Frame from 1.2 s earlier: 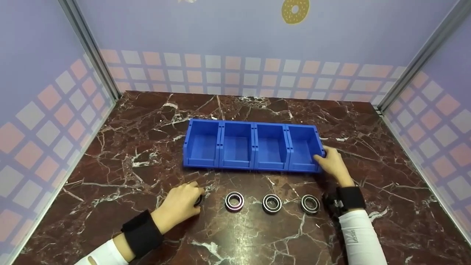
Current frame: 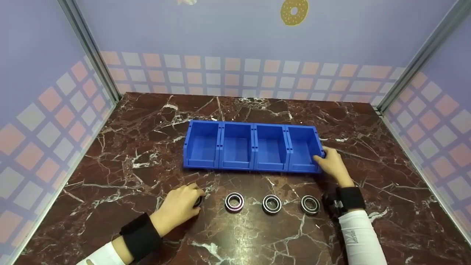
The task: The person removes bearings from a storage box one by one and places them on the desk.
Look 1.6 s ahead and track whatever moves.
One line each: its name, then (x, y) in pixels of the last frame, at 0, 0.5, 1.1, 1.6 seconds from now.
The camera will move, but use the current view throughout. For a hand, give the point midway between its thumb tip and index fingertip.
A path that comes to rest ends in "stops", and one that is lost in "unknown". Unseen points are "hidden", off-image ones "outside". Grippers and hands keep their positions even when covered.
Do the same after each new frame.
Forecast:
left hand: (199, 198) (200, 198) (201, 193) (204, 178)

